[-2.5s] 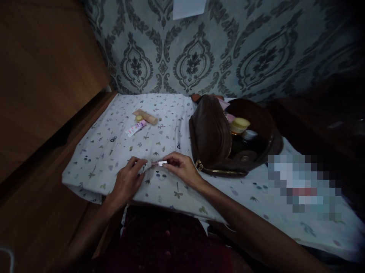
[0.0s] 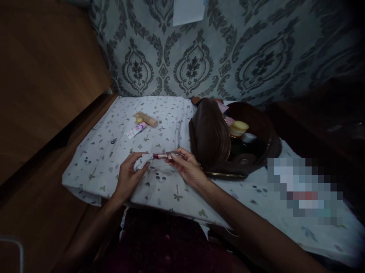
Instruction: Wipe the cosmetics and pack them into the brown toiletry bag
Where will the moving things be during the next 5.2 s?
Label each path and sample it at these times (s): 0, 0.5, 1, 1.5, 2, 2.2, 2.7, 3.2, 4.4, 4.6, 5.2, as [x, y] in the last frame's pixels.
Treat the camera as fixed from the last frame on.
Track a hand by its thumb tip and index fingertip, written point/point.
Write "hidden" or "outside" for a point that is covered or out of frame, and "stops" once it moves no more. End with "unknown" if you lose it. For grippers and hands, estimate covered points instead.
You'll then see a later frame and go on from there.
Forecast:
small red lip gloss tube: [163, 156] [162, 157] [161, 158] [255, 86] hidden hidden hidden hidden hidden hidden hidden
white wipe: [142, 161] [141, 160] [148, 159] [154, 157] [152, 162] [152, 163] [152, 156] [134, 131] [162, 159] [156, 157] [141, 153]
pink and white cream tube: [136, 130] [136, 130] [136, 130] [136, 130] [136, 130] [136, 130] [136, 130] [139, 127] [166, 159] [163, 159] [156, 156]
right hand: [171, 154]/[174, 155] [170, 156]/[175, 158] [164, 164]/[169, 163] [256, 95]/[256, 95] [244, 104]/[242, 107] [241, 104]/[241, 108] [242, 102]/[238, 111] [165, 156]/[165, 161] [166, 163]/[165, 160] stops

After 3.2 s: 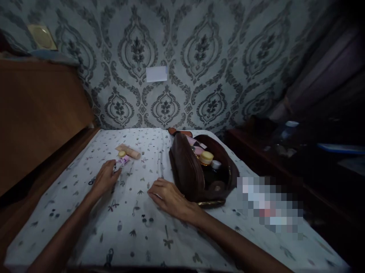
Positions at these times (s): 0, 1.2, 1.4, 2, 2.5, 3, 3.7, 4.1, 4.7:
white wipe: [116, 167] [146, 197] [140, 194] [123, 192] [144, 193] [124, 190] [132, 192] [116, 193] [141, 196]
pink and white cream tube: [121, 162] [150, 195] [148, 195] [140, 193] [149, 194] [141, 193] [143, 196] [138, 195] [147, 197]
left hand: [121, 168]/[119, 164] [149, 197]/[152, 190] [144, 194]/[145, 189] [127, 191]/[129, 187] [147, 193]/[151, 188] [127, 190]/[128, 187] [135, 193]/[136, 190] [119, 191]/[122, 185] [143, 195]/[144, 192]
right hand: [149, 193]/[150, 199] [151, 199]/[150, 196] [150, 200]/[148, 193] [148, 200]/[149, 193] [150, 200]/[149, 195] [148, 199]/[151, 196] [149, 202]/[149, 197] stops

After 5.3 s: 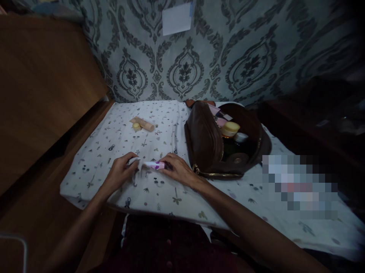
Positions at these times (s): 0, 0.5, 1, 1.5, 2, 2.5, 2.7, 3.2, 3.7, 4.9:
white wipe: [137, 165] [163, 170] [132, 175] [158, 173] [133, 174] [154, 165] [139, 166] [130, 163] [124, 151] [148, 158]
pink and white cream tube: [153, 165] [152, 168] [150, 171] [159, 171] [150, 171] [157, 171] [151, 171] [149, 167] [151, 156] [169, 158]
left hand: [139, 161]/[139, 162] [161, 166]/[163, 166] [135, 175]/[136, 173] [154, 171]/[159, 167] [134, 170]/[137, 173] [157, 169]/[157, 166] [144, 167]/[142, 169] [137, 161]/[132, 167] [128, 147]/[131, 144] [153, 157]/[156, 156]
right hand: [160, 169]/[159, 165] [163, 173]/[161, 169] [160, 176]/[159, 170] [160, 174]/[158, 171] [157, 176]/[157, 171] [158, 174]/[160, 170] [158, 173]/[158, 169] [158, 173]/[153, 164] [159, 162]/[159, 162] [158, 171]/[158, 164]

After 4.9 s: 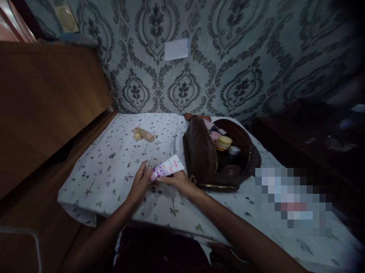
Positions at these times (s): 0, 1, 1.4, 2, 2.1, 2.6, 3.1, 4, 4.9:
white wipe: [148, 166] [144, 160] [147, 170] [149, 173] [148, 173] [145, 171] [148, 173] [147, 179] [150, 188]
pink and white cream tube: [168, 168] [158, 176] [161, 173] [163, 175] [163, 176] [158, 182] [162, 177] stops
left hand: [153, 166]/[155, 164] [151, 160]/[151, 167] [152, 166]/[150, 175] [151, 168]/[151, 172] [151, 168]/[150, 172] [147, 168]/[149, 170] [151, 173]/[154, 173] [156, 181]/[161, 166] [154, 176]/[154, 172]
right hand: [156, 179]/[157, 172] [156, 183]/[156, 178] [156, 179]/[158, 174] [160, 180]/[156, 173] [159, 180]/[156, 173] [158, 188]/[153, 180] [159, 182]/[156, 176] [157, 183]/[158, 183] [158, 183]/[157, 177]

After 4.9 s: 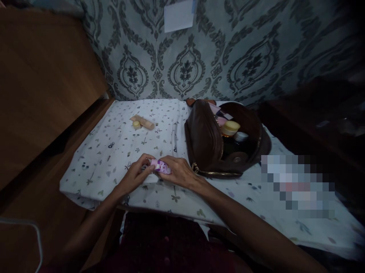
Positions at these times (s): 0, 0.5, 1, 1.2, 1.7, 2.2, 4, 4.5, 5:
white wipe: [151, 177] [147, 178] [148, 181] [149, 183] [191, 177] [229, 190] hidden hidden hidden
pink and white cream tube: [161, 166] [161, 165] [160, 167] [163, 169] [220, 170] outside [248, 162] [249, 157] [246, 155]
left hand: [154, 166]/[154, 161] [155, 168]/[155, 156] [156, 168]/[158, 164] [156, 169]/[161, 162] [195, 161]/[203, 149] [236, 172]/[243, 166] [214, 162]/[226, 154] [216, 163]/[233, 155] [167, 153]/[162, 154]
right hand: [159, 172]/[158, 166] [159, 171]/[160, 167] [158, 178]/[163, 174] [163, 182]/[164, 176] [243, 166]/[222, 173] outside [258, 159]/[254, 149] [257, 156]/[252, 147] [236, 175]/[225, 172]

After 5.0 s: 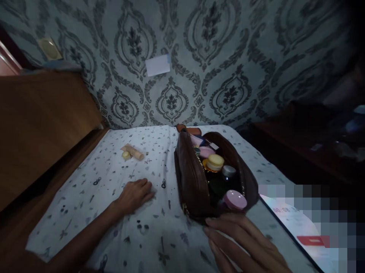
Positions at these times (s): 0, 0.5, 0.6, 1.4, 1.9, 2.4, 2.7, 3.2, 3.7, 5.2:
white wipe: hidden hidden hidden [139, 193] [139, 186] [142, 197] [146, 199] [144, 202] stops
small jar with yellow lid: [126, 155] [127, 156] [131, 162] [153, 192] [155, 194] [151, 198] [156, 193] [155, 200] [155, 193] [158, 195]
left hand: [152, 191]/[148, 191] [129, 157]/[127, 155] [133, 167]/[131, 163] [147, 204]/[150, 182] [141, 186]/[145, 177] [144, 186]/[149, 189] [148, 195]/[153, 188] [149, 194]/[151, 198] [150, 201]/[153, 193] [150, 205]/[153, 192]
right hand: [216, 237]/[203, 234] [156, 212]/[147, 211] [144, 223]/[139, 213] [147, 203]/[152, 193] [147, 201]/[152, 192] [145, 207]/[147, 196] [150, 201]/[153, 195] [153, 205]/[148, 200] [154, 202]/[151, 193] [148, 200]/[150, 190]

